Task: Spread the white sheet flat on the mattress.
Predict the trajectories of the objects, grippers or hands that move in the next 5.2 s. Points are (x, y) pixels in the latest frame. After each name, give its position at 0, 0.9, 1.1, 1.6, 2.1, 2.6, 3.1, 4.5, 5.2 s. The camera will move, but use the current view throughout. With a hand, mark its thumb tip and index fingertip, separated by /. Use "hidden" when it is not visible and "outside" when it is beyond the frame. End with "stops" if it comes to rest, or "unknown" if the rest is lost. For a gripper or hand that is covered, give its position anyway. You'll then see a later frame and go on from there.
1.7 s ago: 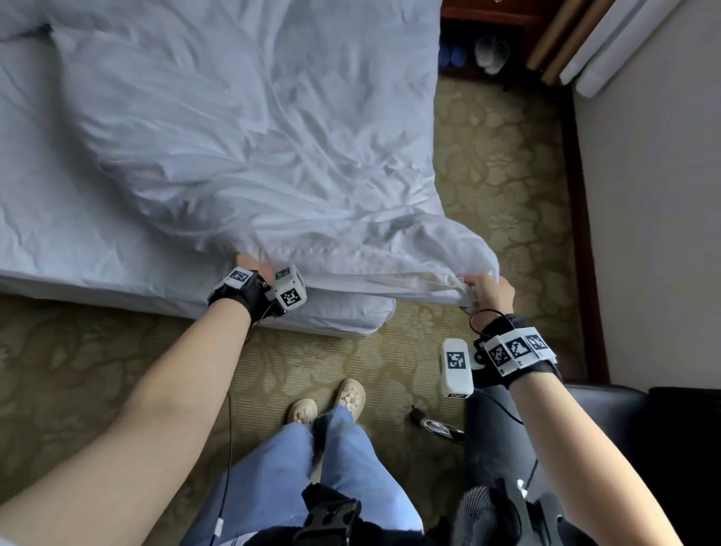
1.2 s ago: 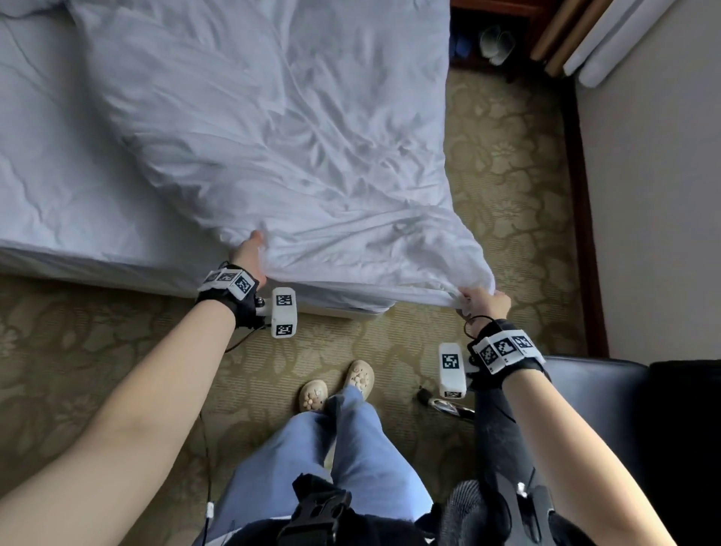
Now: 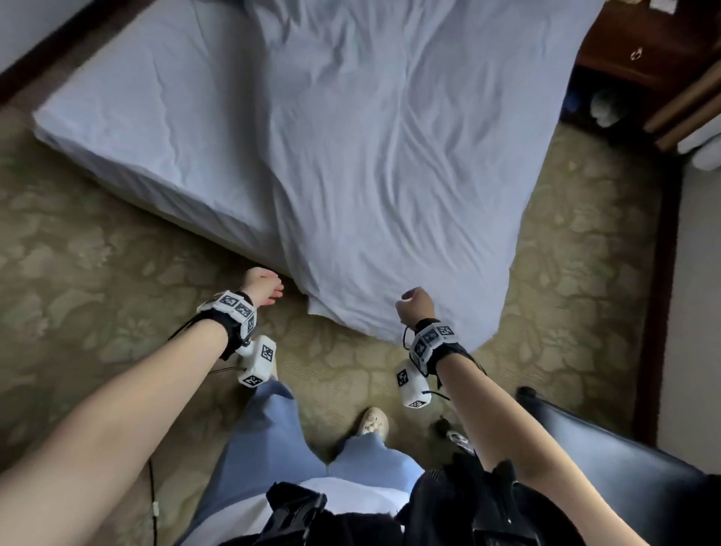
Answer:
white duvet in sheet cover: (417, 101) (417, 101) (417, 101) (342, 27) (347, 43) (347, 22) outside outside outside
left hand: (278, 281)/(284, 281) (171, 155)/(172, 153) (178, 131)/(179, 130) (209, 110)/(212, 111) (282, 68)/(278, 93) (311, 32)/(304, 53) outside (283, 66)/(281, 67) (315, 22)/(314, 22)
right hand: (402, 304)/(403, 299) (237, 162)/(247, 179) (236, 133)/(249, 156) (264, 112)/(260, 141) (333, 83)/(339, 132) (303, 79)/(307, 123) (304, 68)/(304, 85) (372, 25)/(377, 22) (394, 41)/(404, 46)

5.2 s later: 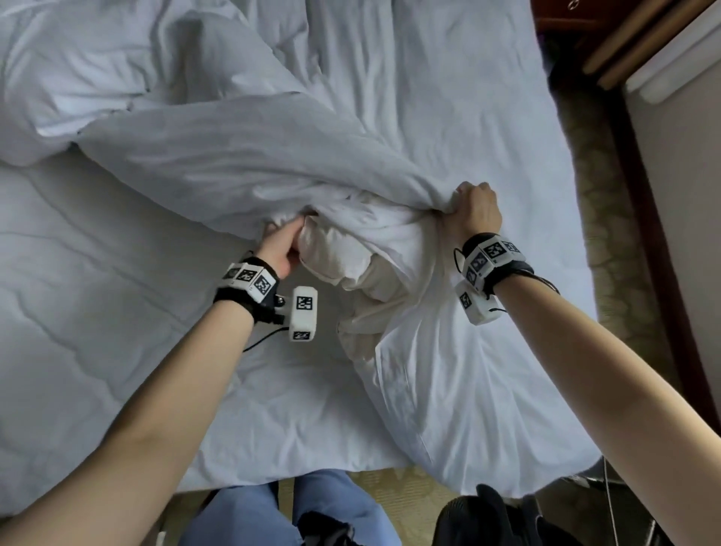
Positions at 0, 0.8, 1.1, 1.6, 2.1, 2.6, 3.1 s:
white duvet in sheet cover: (338, 96) (337, 41) (351, 47) (354, 58) (312, 46) (236, 131) (181, 212)
left hand: (310, 213)/(309, 215) (351, 163)/(365, 151) (304, 217)/(285, 221) (300, 176)/(308, 179) (19, 93)/(16, 95) outside outside
right hand: (448, 208)/(456, 203) (443, 166)/(440, 161) (459, 170)/(453, 166) (450, 183)/(452, 174) (348, 239)/(358, 216) (147, 385)/(138, 386) outside

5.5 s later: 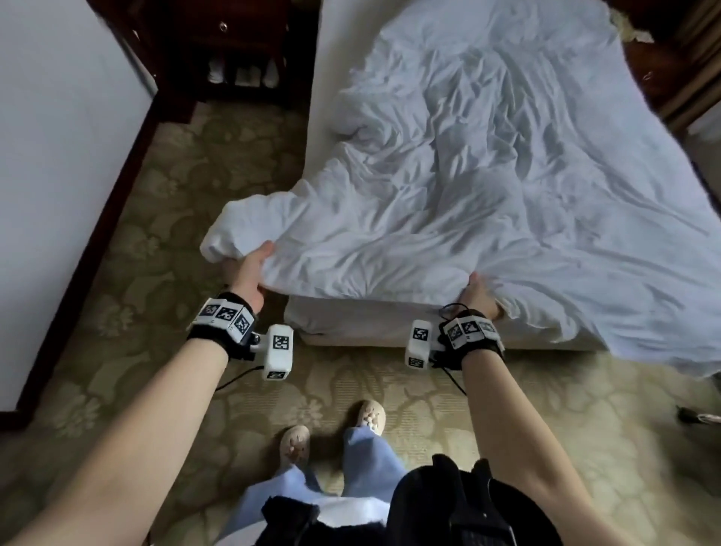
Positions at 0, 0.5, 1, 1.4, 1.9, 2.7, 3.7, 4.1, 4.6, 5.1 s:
white duvet in sheet cover: (507, 158) (453, 182) (473, 223) (473, 223) (473, 223) (551, 265) (460, 157) stops
left hand: (277, 241)/(261, 251) (229, 326)/(217, 335) (260, 372)/(269, 377) (366, 359)/(370, 360) (484, 352)/(468, 364) (487, 385)/(470, 392) (190, 332)/(191, 328) (145, 254)/(143, 248) (151, 141)/(151, 135) (227, 82)/(228, 80)
right hand: (473, 276)/(470, 294) (407, 340)/(400, 361) (412, 420)/(409, 423) (479, 409)/(478, 411) (571, 354)/(580, 353) (580, 365)/(578, 369) (333, 289)/(342, 284) (287, 233)/(297, 230) (296, 177)/(304, 178) (299, 145)/(302, 155)

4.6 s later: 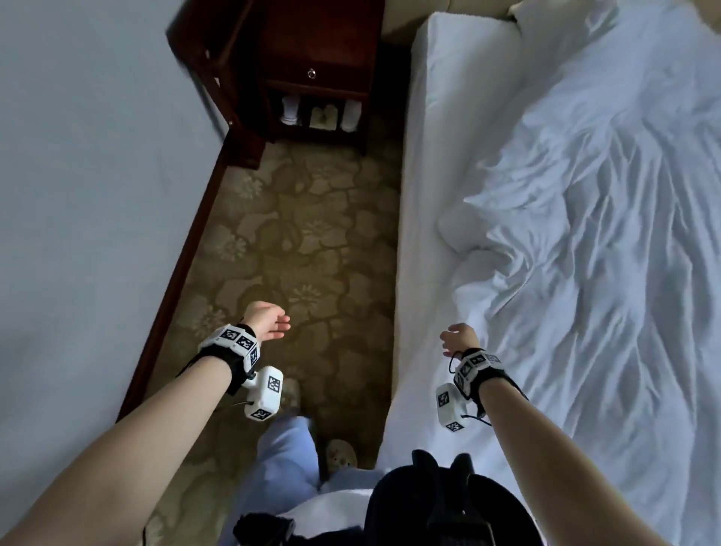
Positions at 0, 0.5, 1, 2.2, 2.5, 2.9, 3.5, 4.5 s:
white duvet in sheet cover: (614, 248) (614, 248) (614, 248) (588, 235) (566, 204) (531, 191) (529, 124) (547, 99)
left hand: (281, 311)/(284, 310) (360, 206)/(362, 203) (459, 217)/(440, 223) (497, 151)/(498, 157) (448, 142)/(450, 146) (397, 152)/(398, 152) (385, 95)/(386, 94) (461, 115)/(452, 123)
right hand: (441, 338)/(445, 331) (449, 297)/(444, 302) (452, 304)/(449, 302) (466, 312)/(459, 300) (421, 290)/(416, 277) (382, 279)/(379, 284) (394, 167)/(392, 180) (434, 137)/(430, 136)

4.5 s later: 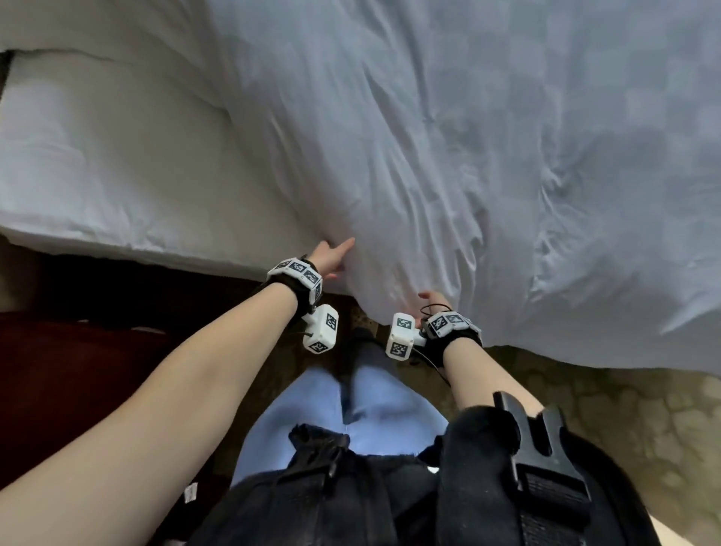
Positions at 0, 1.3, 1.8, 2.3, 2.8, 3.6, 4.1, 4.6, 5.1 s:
white duvet in sheet cover: (484, 113) (493, 25) outside (555, 22) outside outside outside outside (287, 27)
left hand: (354, 237)/(340, 245) outside (470, 49)/(458, 15) (479, 48)/(463, 32) (471, 61)/(462, 45) (435, 104)/(432, 128) (352, 27)/(371, 39) (156, 6)/(192, 34) (66, 132)/(25, 110)
right hand: (419, 298)/(415, 303) (469, 210)/(467, 211) (432, 245)/(432, 240) (496, 231)/(486, 238) (532, 165)/(518, 180) (558, 76)/(573, 77) (562, 69)/(548, 69) (354, 129)/(314, 161) (332, 262)/(300, 266)

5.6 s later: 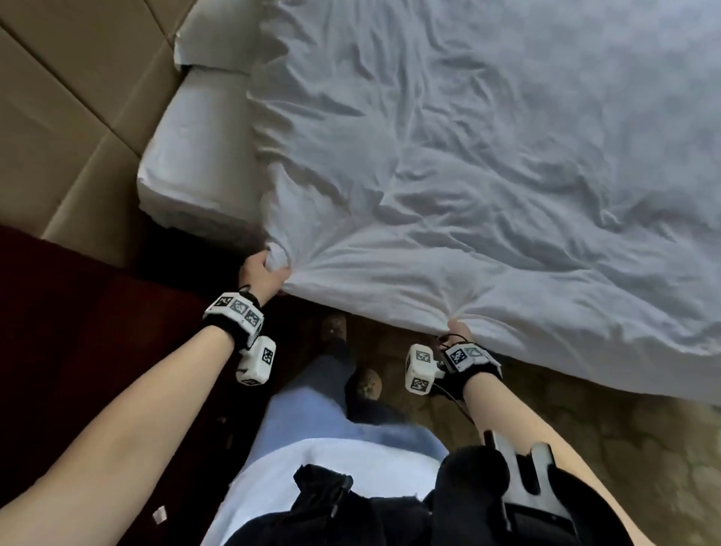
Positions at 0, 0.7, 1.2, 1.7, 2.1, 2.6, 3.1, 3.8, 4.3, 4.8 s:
white duvet in sheet cover: (507, 146) (439, 78) (469, 61) (505, 64) (481, 51) (398, 24) (363, 20) (359, 25) (249, 26) (318, 53)
left hand: (293, 270)/(280, 275) (344, 194)/(328, 199) (341, 182)/(342, 197) (338, 135)/(355, 130) (231, 116)/(262, 119) (212, 115)/(209, 90) (238, 166)/(245, 140) (130, 33)/(141, 46) outside (87, 191)/(89, 204)
right hand: (450, 322)/(447, 325) (341, 232)/(354, 201) (411, 177)/(400, 169) (459, 163)/(447, 159) (418, 178)/(408, 175) (266, 98)/(272, 93) (239, 91)/(248, 93) (213, 107)/(217, 121) (147, 153)/(154, 132) (256, 186)/(262, 183)

